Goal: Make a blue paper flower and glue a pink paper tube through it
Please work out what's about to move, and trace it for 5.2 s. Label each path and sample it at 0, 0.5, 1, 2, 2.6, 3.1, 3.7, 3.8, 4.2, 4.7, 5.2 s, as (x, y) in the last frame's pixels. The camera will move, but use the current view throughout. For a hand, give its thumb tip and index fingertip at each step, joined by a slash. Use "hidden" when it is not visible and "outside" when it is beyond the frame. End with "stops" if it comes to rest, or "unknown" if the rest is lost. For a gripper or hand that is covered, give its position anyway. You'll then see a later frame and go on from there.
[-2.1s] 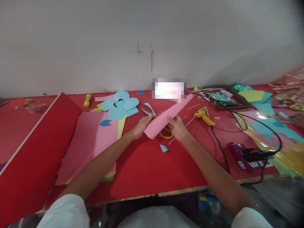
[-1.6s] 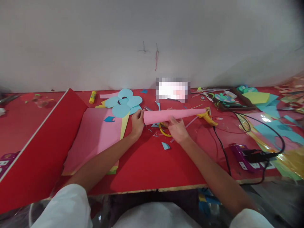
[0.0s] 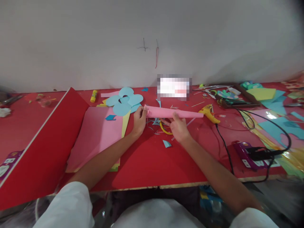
right hand: (173, 112)/(173, 111) (175, 111)/(177, 109) (177, 110)/(180, 110) (180, 108)/(183, 111) (173, 111)/(177, 108) (178, 108)/(183, 110) (174, 111)/(178, 109) (177, 109)/(180, 110) (176, 109)/(181, 107) (172, 112)/(178, 108) (178, 108)/(182, 107)

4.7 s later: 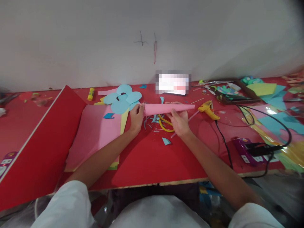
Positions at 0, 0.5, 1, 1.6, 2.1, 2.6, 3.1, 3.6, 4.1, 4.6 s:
right hand: (171, 109)/(176, 105) (177, 105)/(181, 104) (173, 108)/(178, 102) (180, 105)/(184, 109) (174, 107)/(179, 103) (169, 110)/(175, 105) (173, 107)/(179, 104) (170, 109)/(177, 104) (177, 106)/(180, 105) (174, 109)/(179, 104)

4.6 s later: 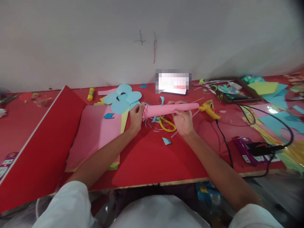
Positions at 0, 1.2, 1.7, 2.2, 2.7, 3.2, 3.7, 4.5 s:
pink paper tube: (169, 109) (174, 102) (177, 103) (177, 104) (176, 104) (177, 104) (176, 105) (175, 108)
yellow and red scissors: (161, 121) (161, 121) (165, 121) (160, 121) (131, 116) (122, 121) stops
left hand: (144, 102)/(142, 112) (146, 105)/(145, 114) (162, 126)/(160, 126) (149, 121)/(148, 123) (119, 118)/(117, 122) (144, 128)/(144, 111) unknown
right hand: (174, 109)/(180, 104) (184, 102)/(185, 105) (193, 98)/(186, 101) (192, 98)/(187, 102) (192, 99)/(186, 102) (192, 98)/(186, 101) (190, 99)/(185, 101) (189, 98)/(182, 101)

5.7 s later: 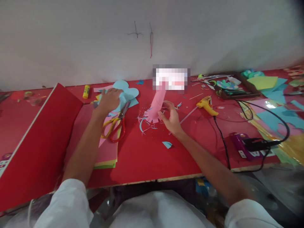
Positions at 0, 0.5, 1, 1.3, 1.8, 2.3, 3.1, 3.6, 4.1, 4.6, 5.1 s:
pink paper tube: (158, 101) (152, 103) (158, 99) (162, 101) (160, 97) (166, 98) (171, 102) (177, 111) (177, 107) (176, 109) (174, 112)
left hand: (117, 97)/(123, 91) (147, 112)/(157, 104) (150, 106)/(146, 109) (152, 109)/(149, 112) (137, 105)/(137, 105) (153, 106)/(153, 110) (157, 111)/(157, 115) (159, 119)/(158, 121) (158, 113)/(157, 113) (156, 112)/(159, 116) (157, 116)/(160, 119)
right hand: (158, 111)/(160, 103) (152, 116)/(154, 105) (152, 115)/(155, 106) (153, 114)/(156, 108) (155, 113)/(159, 108) (154, 114)/(158, 108) (157, 112)/(160, 109) (159, 114)/(162, 107) (160, 111)/(164, 107) (159, 113)/(162, 108) (158, 115)/(161, 110)

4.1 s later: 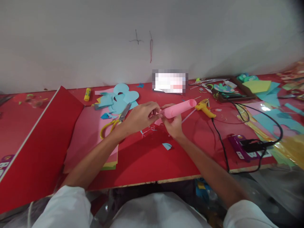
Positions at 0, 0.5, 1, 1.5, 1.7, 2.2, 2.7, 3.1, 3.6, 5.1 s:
pink paper tube: (176, 110) (176, 111) (174, 114) (173, 110) (173, 110) (172, 111) (172, 112) (172, 110) (163, 87) (157, 85)
left hand: (158, 115)/(157, 115) (157, 114)/(160, 117) (158, 118)/(160, 120) (157, 113)/(158, 116) (157, 115)/(160, 117) (156, 116)/(158, 118) (156, 117)/(159, 118) (150, 110)/(151, 112) (130, 103)/(128, 97) (126, 104)/(121, 104)
right hand: (161, 113)/(164, 109) (159, 115)/(162, 110) (159, 117)/(161, 113) (159, 115)/(163, 110) (160, 115)/(163, 110) (159, 116)/(162, 111) (159, 117)/(161, 112) (160, 114)/(164, 110) (153, 97)/(158, 86) (150, 98)/(156, 86)

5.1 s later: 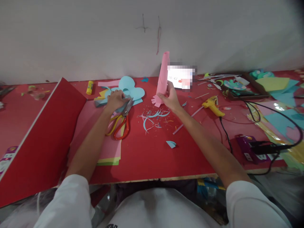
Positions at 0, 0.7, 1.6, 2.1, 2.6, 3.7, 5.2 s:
pink paper tube: (162, 79) (161, 81) (159, 73) (162, 75) (154, 76) (145, 75) (145, 75)
blue paper flower: (126, 92) (124, 88) (134, 105) (147, 117) (147, 117) (146, 118) (162, 121)
left hand: (129, 98)/(124, 98) (118, 86)/(119, 84) (133, 108)/(134, 108) (144, 118)/(147, 121) (147, 109)/(150, 111) (139, 102)/(135, 96) (129, 105)/(125, 108)
right hand: (155, 93)/(161, 80) (158, 97)/(165, 83) (153, 87)/(158, 74) (153, 79)/(156, 71) (142, 82)/(145, 72) (161, 108)/(163, 105) (170, 108)/(172, 101)

